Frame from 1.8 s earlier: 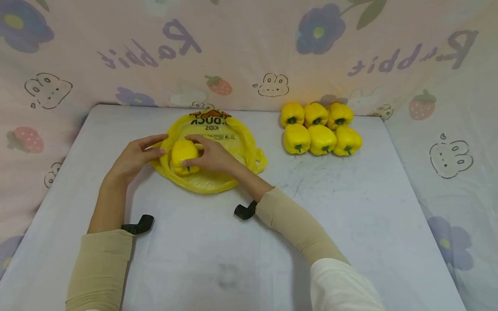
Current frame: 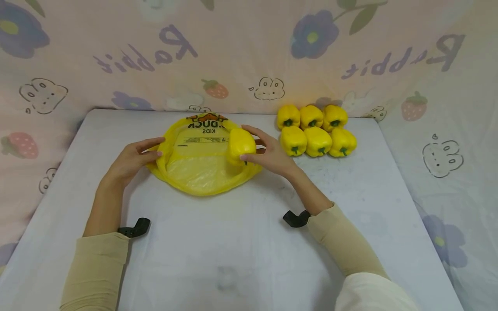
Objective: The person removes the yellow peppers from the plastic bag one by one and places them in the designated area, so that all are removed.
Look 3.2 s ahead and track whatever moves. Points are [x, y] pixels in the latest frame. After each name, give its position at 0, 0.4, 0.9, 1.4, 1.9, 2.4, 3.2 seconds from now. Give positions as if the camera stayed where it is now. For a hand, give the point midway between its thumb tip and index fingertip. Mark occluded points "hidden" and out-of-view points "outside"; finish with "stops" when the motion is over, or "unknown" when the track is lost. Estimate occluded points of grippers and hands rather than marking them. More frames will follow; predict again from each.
yellow bell pepper: [241, 147] [256, 150] [274, 154] [293, 163] [306, 167] stops
right hand: [242, 140] [258, 146] [278, 150] [298, 158] [312, 163] [314, 164] [317, 162]

